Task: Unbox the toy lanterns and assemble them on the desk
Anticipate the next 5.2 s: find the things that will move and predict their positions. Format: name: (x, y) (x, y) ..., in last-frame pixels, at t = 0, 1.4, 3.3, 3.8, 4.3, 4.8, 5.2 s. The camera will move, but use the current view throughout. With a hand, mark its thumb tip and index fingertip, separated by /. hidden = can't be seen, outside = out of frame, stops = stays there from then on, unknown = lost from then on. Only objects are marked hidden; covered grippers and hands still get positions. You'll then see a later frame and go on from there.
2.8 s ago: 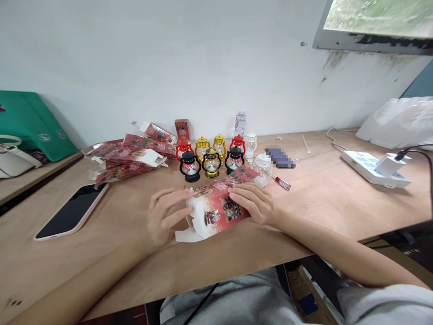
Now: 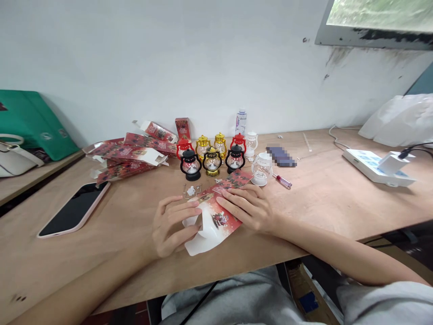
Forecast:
red printed lantern carton: (216, 209) (211, 171) (124, 155) (107, 149) (110, 147) (108, 148) (128, 153)
left hand: (196, 228)/(199, 229) (217, 179)/(212, 174) (145, 158)/(149, 147) (133, 165)/(138, 164) (132, 152)/(135, 154) (148, 151)/(143, 145) (171, 150)/(175, 140)
right hand: (232, 209)/(218, 201) (217, 166)/(218, 165) (252, 169)/(252, 159) (236, 185)/(230, 185) (236, 191)/(229, 190) (234, 194)/(227, 194) (234, 196)/(226, 196)

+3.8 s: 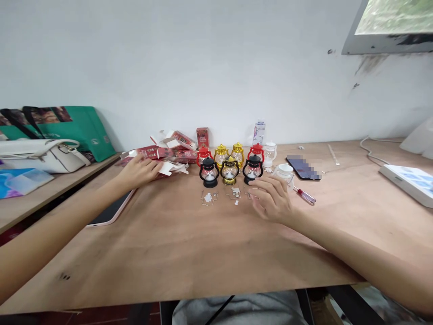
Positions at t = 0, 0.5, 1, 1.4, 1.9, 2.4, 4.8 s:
red printed lantern carton: (149, 155) (149, 153) (148, 154) (163, 160) stops
red printed lantern carton: (181, 140) (181, 140) (181, 140) (182, 138) (190, 122) (137, 146) (144, 148)
left hand: (160, 168)/(163, 168) (159, 157)/(161, 159) (173, 156)/(169, 151) (192, 157)/(195, 147) (192, 123)/(189, 120) (150, 146)/(150, 141) unknown
right hand: (255, 195)/(249, 194) (254, 201)/(247, 200) (253, 205)/(245, 203) (252, 206)/(245, 205) (253, 206)/(245, 204) (252, 207)/(243, 206) (258, 199)/(250, 197)

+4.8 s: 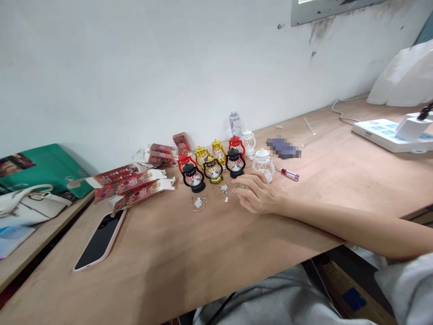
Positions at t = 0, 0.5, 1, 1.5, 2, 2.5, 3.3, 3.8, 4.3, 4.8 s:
white toy lantern: (263, 165) (262, 166) (238, 176) (223, 206) (218, 203) (223, 204) (228, 212) (223, 206) (221, 204) (226, 207)
wire lantern handle: hidden hidden hidden hidden (233, 185) (242, 177) (247, 193) (258, 162) (274, 160) (257, 167)
red-handled screwdriver: (288, 173) (288, 173) (288, 173) (288, 173) (288, 173) (288, 173) (288, 173) (300, 173) (315, 173) (313, 174)
right hand: (241, 193)/(233, 193) (252, 162)/(256, 145) (243, 166)/(244, 156) (228, 219)/(229, 202) (237, 188)/(235, 188) (243, 177)/(252, 187) (244, 180)/(253, 199) (260, 148)/(264, 163) (280, 144)/(274, 155) (256, 174)/(259, 177)

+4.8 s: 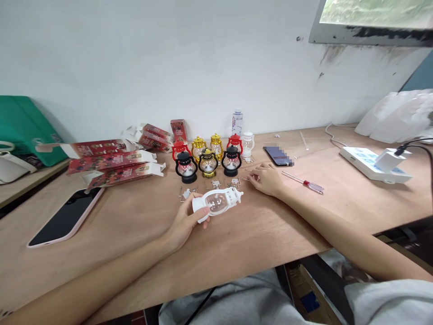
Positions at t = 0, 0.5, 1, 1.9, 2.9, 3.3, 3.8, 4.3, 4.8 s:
white toy lantern: (216, 202) (218, 203) (202, 209) (213, 222) (211, 215) stops
small white battery cover: hidden hidden (201, 209) hidden hidden hidden (216, 213) (216, 215) (210, 213)
left hand: (212, 207)/(205, 202) (212, 209)/(205, 201) (213, 218)/(201, 197) (220, 224)/(216, 213) (213, 215)/(213, 206) (209, 215)/(212, 205) (206, 216)/(211, 206) (207, 217)/(212, 207) (208, 214)/(212, 203)
right hand: (249, 176)/(251, 180) (249, 171)/(250, 171) (219, 217)/(213, 199) (216, 233)/(220, 220) (217, 217)/(217, 217) (222, 214)/(220, 215) (251, 170)/(250, 173) unknown

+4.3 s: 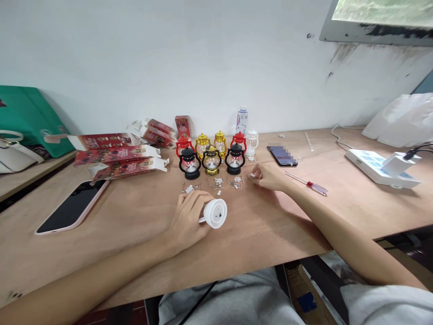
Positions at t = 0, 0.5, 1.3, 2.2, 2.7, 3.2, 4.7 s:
small white battery cover: (218, 211) (213, 209) (216, 210) (213, 211) (214, 210) (249, 168) (252, 170)

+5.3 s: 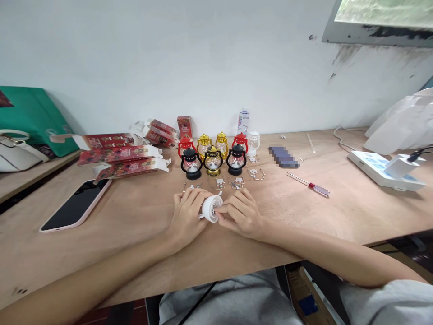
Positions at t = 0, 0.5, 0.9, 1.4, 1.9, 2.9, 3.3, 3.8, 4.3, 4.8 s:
right hand: (221, 210)/(220, 216) (217, 215)/(216, 211) (217, 210)/(216, 210) (218, 210)/(219, 211) (220, 207)/(219, 209) (230, 191)/(229, 195) (218, 211)/(216, 212) (217, 211)/(218, 212) (222, 209)/(223, 214) (220, 210)/(218, 213)

